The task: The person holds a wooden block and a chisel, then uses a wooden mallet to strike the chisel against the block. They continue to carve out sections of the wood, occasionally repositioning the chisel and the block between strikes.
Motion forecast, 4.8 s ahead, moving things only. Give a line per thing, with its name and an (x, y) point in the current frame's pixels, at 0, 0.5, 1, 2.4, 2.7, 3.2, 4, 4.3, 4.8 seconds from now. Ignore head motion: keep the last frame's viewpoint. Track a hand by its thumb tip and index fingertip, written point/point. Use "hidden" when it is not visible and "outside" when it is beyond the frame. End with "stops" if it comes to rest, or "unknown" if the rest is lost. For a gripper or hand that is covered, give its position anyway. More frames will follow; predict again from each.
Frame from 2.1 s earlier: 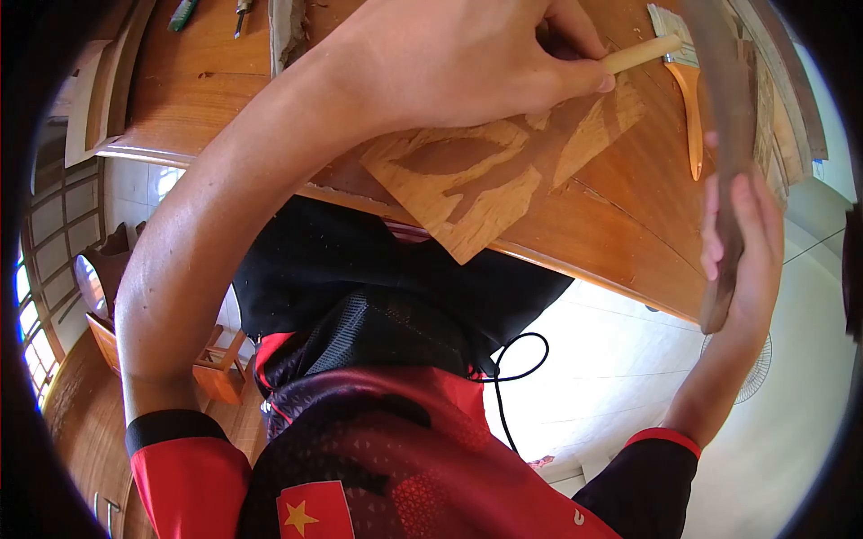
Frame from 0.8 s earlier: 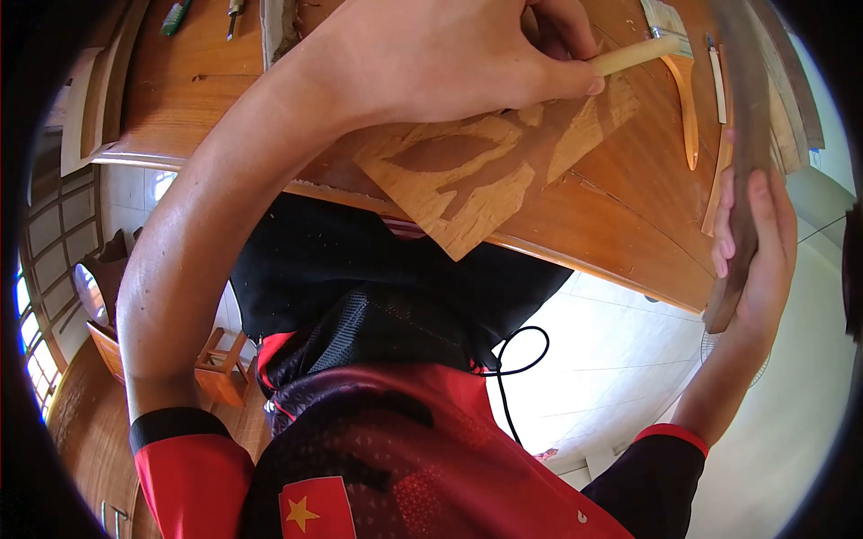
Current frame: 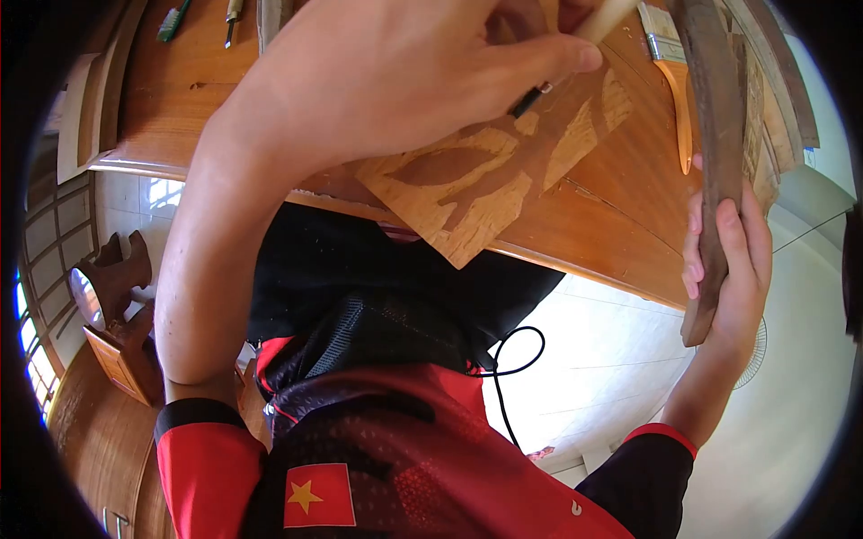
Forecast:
chisel with pale wooden handle: (593, 30) (577, 30) (595, 40) (601, 77) outside outside outside outside outside
long dark wooden stick mallet: (721, 155) (713, 146) (729, 144) (740, 152) (755, 135) (650, 51) (664, 57) stops
left hand: (605, 60)/(579, 32) (576, 54)/(548, 26) (598, 66)/(566, 37) (588, 88)/(595, 67) outside (413, 29)/(420, 29) outside outside outside
right hand: (728, 190)/(696, 156) (722, 186)/(688, 150) (736, 186)/(702, 147) (744, 179)/(710, 138) (756, 181)/(726, 134) (656, 87)/(626, 58) (677, 89)/(635, 60) (684, 88)/(633, 55) (689, 84)/(638, 59)

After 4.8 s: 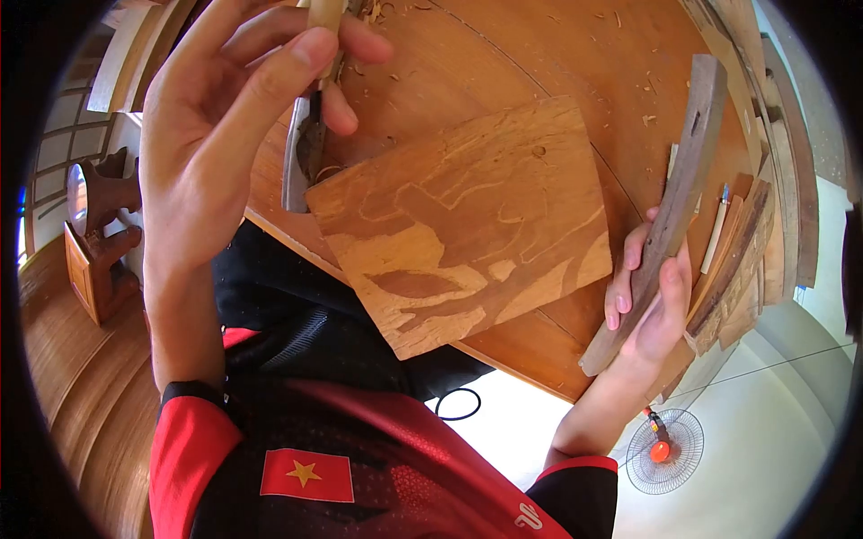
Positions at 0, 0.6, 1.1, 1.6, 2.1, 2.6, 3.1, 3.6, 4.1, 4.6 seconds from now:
chisel with pale wooden handle: (325, 16) (624, 154) (631, 247) (626, 248) (622, 234) (625, 231) (620, 238) (621, 242) (618, 233) (608, 239)
long dark wooden stick mallet: (676, 216) (670, 232) (667, 235) (665, 240) (668, 239) (666, 238) (675, 246) (687, 330) (665, 340) (663, 354)
left hand: (301, 39)/outside (577, 188)/(586, 128) (605, 266)/(642, 223) (585, 251)/(626, 225) (582, 236)/(615, 207) (591, 242)/(624, 207) (589, 241)/(626, 217) (593, 253)/(629, 222) (591, 240)/(624, 220) (587, 250)/(618, 226)
right hand: (680, 260)/(648, 207) (675, 257)/(649, 210) (674, 258)/(649, 214) (670, 257)/(645, 226) (672, 260)/(648, 219) (670, 258)/(648, 221) (690, 265)/(661, 225) (677, 367)/(663, 322) (652, 384)/(641, 341) (649, 391)/(636, 349)

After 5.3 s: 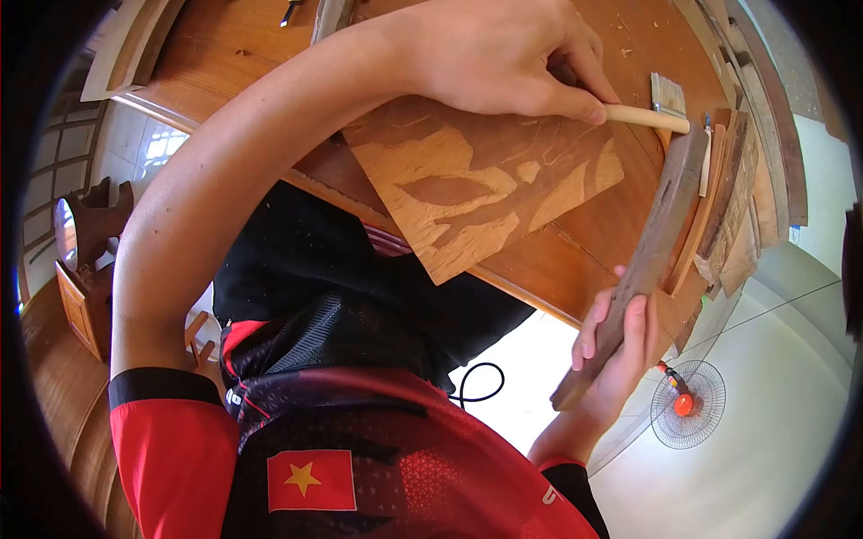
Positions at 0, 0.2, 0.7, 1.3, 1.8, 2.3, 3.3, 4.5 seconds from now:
chisel with pale wooden handle: (616, 113) (615, 106) (612, 90) (593, 67) (589, 70) (591, 77) (586, 80) (577, 89)
long dark wooden stick mallet: (647, 263) (664, 252) (719, 211) (709, 198) (721, 181) (714, 200) (681, 209) (699, 213)
left hand: (600, 112)/(613, 105) (598, 107)/(612, 94) (591, 93)/(598, 78) (576, 83)/(570, 55) (580, 82)/(569, 60) (570, 85)/(574, 60) (574, 93)/(578, 66) (558, 96)/(560, 70)
right hand: (661, 297)/(633, 267) (666, 282)/(637, 256) (728, 231)/(695, 202) (721, 195)/(684, 179) (732, 185)/(696, 166) (717, 201)/(681, 187) (690, 233)/(658, 216) (694, 240)/(663, 219)

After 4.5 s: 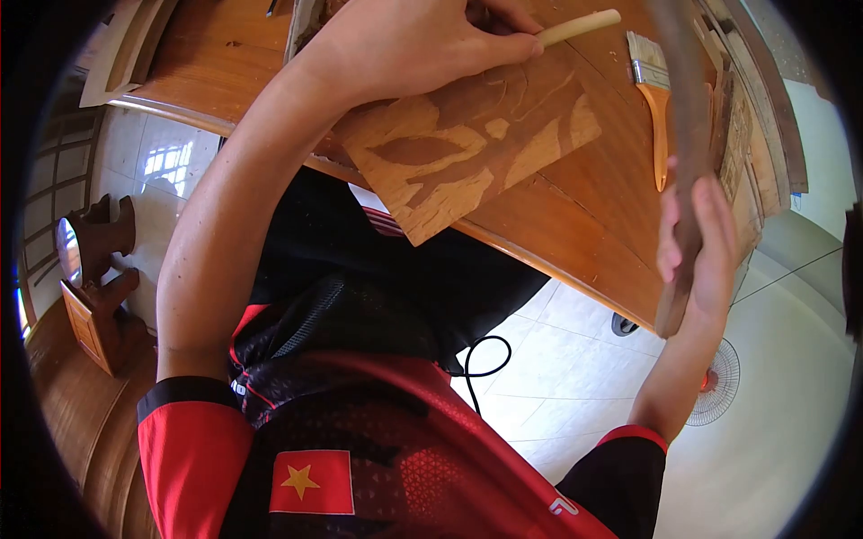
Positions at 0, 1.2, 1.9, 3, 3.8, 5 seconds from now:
chisel with pale wooden handle: (552, 36) (540, 37) (538, 45) (530, 50) (521, 53) (522, 19)
long dark wooden stick mallet: (693, 155) (674, 137) (671, 163) (674, 154) (679, 135) (708, 114)
left hand: (533, 42)/(534, 22) (529, 48)/(537, 20) (527, 53)/(537, 33) (528, 66)/(522, 39) (520, 72)/(499, 45) (532, 23)/(497, 22)
right hand: (693, 181)/(659, 166) (688, 147)/(654, 140) (689, 184)/(656, 168) (701, 167)/(667, 157) (704, 136)/(669, 130) (708, 104)/(673, 98)

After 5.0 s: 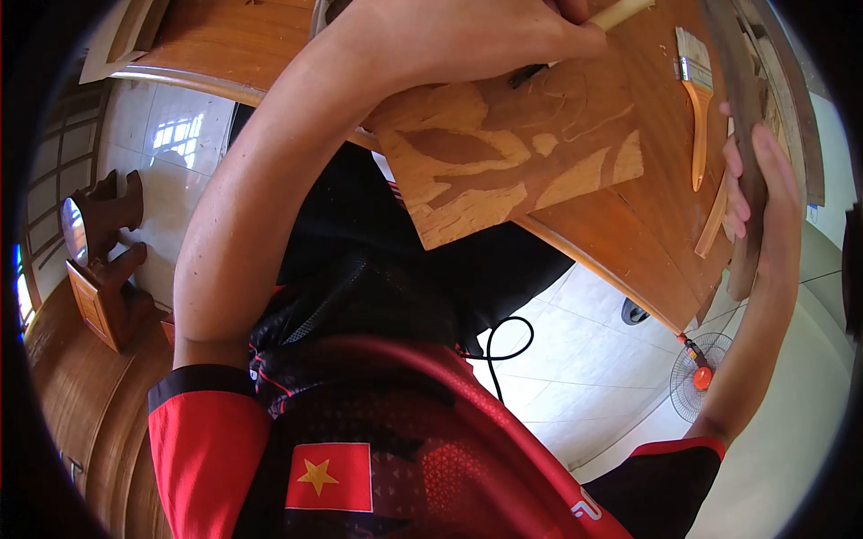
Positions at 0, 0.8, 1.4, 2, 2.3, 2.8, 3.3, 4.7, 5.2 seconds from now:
chisel with pale wooden handle: (600, 22) (601, 34) (599, 57) (591, 70) (595, 9) outside outside (661, 10) (659, 16)
long dark wooden stick mallet: (748, 135) (731, 134) (745, 153) (747, 160) (755, 172) (678, 112) (706, 82) (738, 105) (727, 107)
carved rectangular wooden board: (503, 123) (503, 123) (503, 123) (503, 123) (503, 123) (560, 72) (574, 55) (553, 72) (553, 72)
left hand: (613, 30)/(571, 19) (601, 46)/(559, 34) (597, 72)/(544, 54) (592, 84)/(541, 68) (656, 35)/(630, 18) outside outside (651, 18)/(653, 2) (651, 20)/(660, 11)
right hand: (751, 127)/(715, 112) (747, 137)/(710, 122) (750, 171)/(713, 151) (761, 165)/(722, 145) (766, 178)/(728, 148) (618, 163)/(660, 113) (686, 101)/(685, 77) (751, 109)/(711, 73) (746, 115)/(710, 88)

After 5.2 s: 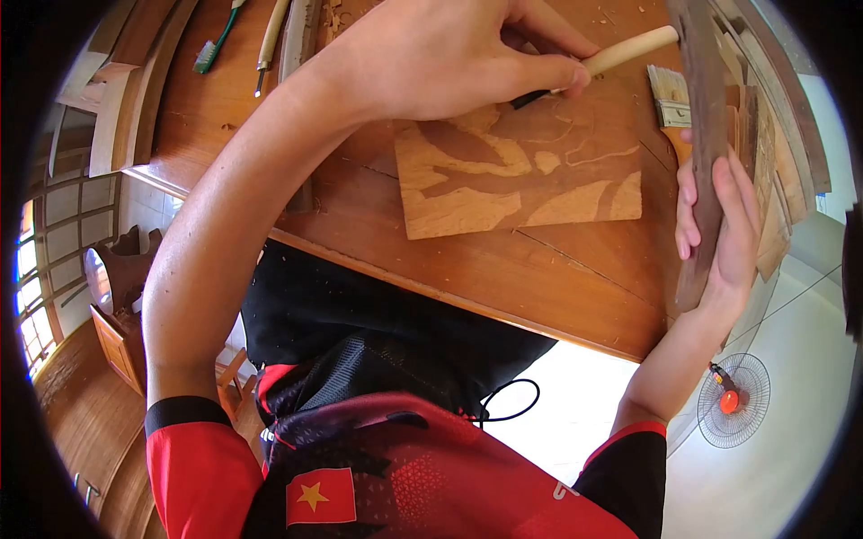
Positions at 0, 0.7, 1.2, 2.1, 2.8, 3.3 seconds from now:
chisel with pale wooden handle: (599, 63) (593, 77) (591, 81) (573, 84) (575, 81) (580, 82)
long dark wooden stick mallet: (709, 141) (697, 160) (713, 189) (711, 171) (719, 170) (717, 166)
left hand: (586, 76)/(603, 53) (577, 84)/(585, 58) (569, 88)/(576, 59) (556, 92)/(549, 60) (558, 84)/(545, 56) (560, 87)/(552, 61)
right hand: (732, 147)/(690, 121) (720, 183)/(682, 162) (731, 208)/(690, 184) (725, 177)/(690, 156) (726, 170)/(690, 151) (732, 162)/(697, 146)

